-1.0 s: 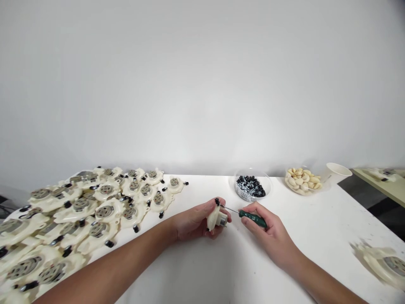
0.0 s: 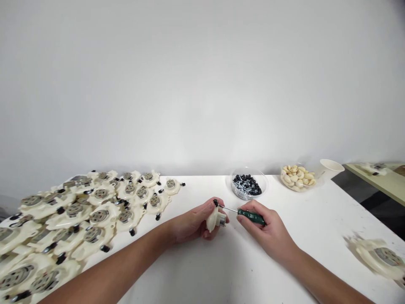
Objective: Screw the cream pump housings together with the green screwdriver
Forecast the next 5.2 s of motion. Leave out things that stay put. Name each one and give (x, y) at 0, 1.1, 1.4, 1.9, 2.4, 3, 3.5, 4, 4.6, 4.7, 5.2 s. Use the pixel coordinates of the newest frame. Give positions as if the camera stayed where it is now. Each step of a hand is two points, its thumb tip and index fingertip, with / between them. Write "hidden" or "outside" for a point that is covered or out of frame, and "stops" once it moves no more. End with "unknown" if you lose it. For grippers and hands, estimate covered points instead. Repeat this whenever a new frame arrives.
green screwdriver: (245, 215) (241, 217) (241, 216) (240, 215) (239, 215) (238, 216) (237, 216) stops
right hand: (239, 216)/(240, 218) (236, 221)/(237, 229) (238, 220)/(236, 223) (249, 218)/(241, 213) (242, 219)/(238, 219) (241, 221)/(237, 222) (240, 221)/(236, 222) (239, 221)/(235, 223) (239, 222)/(234, 223) stops

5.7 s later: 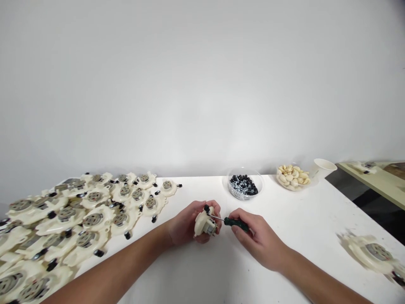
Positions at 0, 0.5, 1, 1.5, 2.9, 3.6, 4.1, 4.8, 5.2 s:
green screwdriver: (232, 222) (232, 221) (237, 233) (238, 239) (237, 232) (238, 228) stops
cream pump housing: (203, 223) (203, 222) (207, 222) (219, 232) stops
left hand: (211, 201)/(216, 215) (207, 201)/(216, 215) (215, 202)/(219, 216) (224, 221)/(230, 215) (221, 210)/(222, 218) (221, 211)/(221, 215) (218, 212)/(218, 217) (214, 214)/(216, 217) (210, 213)/(209, 224)
right hand: (234, 227)/(230, 230) (235, 227)/(232, 231) (227, 245)/(226, 220) (228, 243)/(223, 230) (239, 237)/(232, 237) (236, 231)/(233, 234) (235, 232)/(231, 233) (234, 232)/(229, 232) (232, 230)/(230, 233)

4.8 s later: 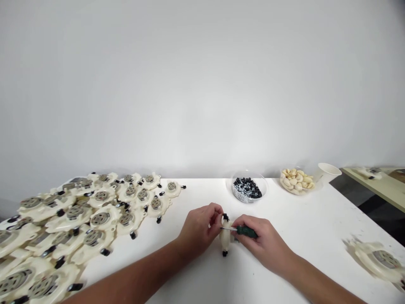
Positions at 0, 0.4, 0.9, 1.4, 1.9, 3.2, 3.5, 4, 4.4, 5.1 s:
left hand: (219, 216)/(221, 219) (214, 215)/(213, 226) (221, 212)/(217, 220) (223, 216)/(222, 217) (222, 215)/(223, 217) (217, 219)/(220, 219) (217, 216)/(218, 217) (214, 217)/(210, 227) (216, 206)/(219, 206) (221, 213)/(223, 210)

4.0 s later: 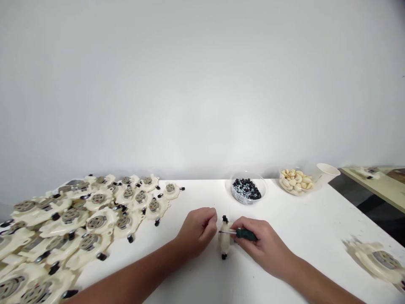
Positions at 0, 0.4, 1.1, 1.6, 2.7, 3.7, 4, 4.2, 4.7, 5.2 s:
cream pump housing: (225, 238) (224, 238) (223, 233) (221, 229) (221, 230) (219, 228) (220, 232) stops
left hand: (213, 219)/(209, 230) (214, 208)/(218, 208) (220, 215)/(222, 212) (221, 212)/(224, 210) (220, 212)/(225, 210) (217, 205)/(220, 211) (219, 213)/(224, 216) (221, 226)/(229, 220) (225, 250)/(232, 222) (230, 252)/(235, 228)
right hand: (240, 238)/(234, 238) (239, 238)/(233, 237) (238, 239)/(231, 237) (237, 240)/(227, 233) (238, 241)/(221, 224) (237, 236)/(227, 223) (235, 234)/(228, 227) (238, 236)/(230, 234) (242, 240)/(232, 239) (240, 240)/(232, 239)

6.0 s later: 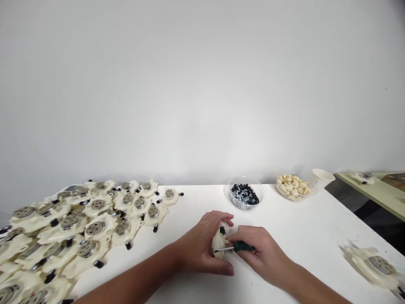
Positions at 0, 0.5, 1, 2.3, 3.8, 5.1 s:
green screwdriver: (237, 247) (237, 252) (236, 252) (235, 232) stops
cream pump housing: (220, 241) (219, 241) (219, 245) (223, 226) stops
left hand: (234, 287)/(234, 219) (225, 292)/(226, 205) (230, 299)/(235, 224) (223, 249)/(225, 205) (224, 240)/(229, 209) (226, 244)/(231, 214)
right hand: (240, 250)/(228, 246) (237, 249)/(226, 249) (238, 255)/(226, 253) (234, 238)/(228, 230) stops

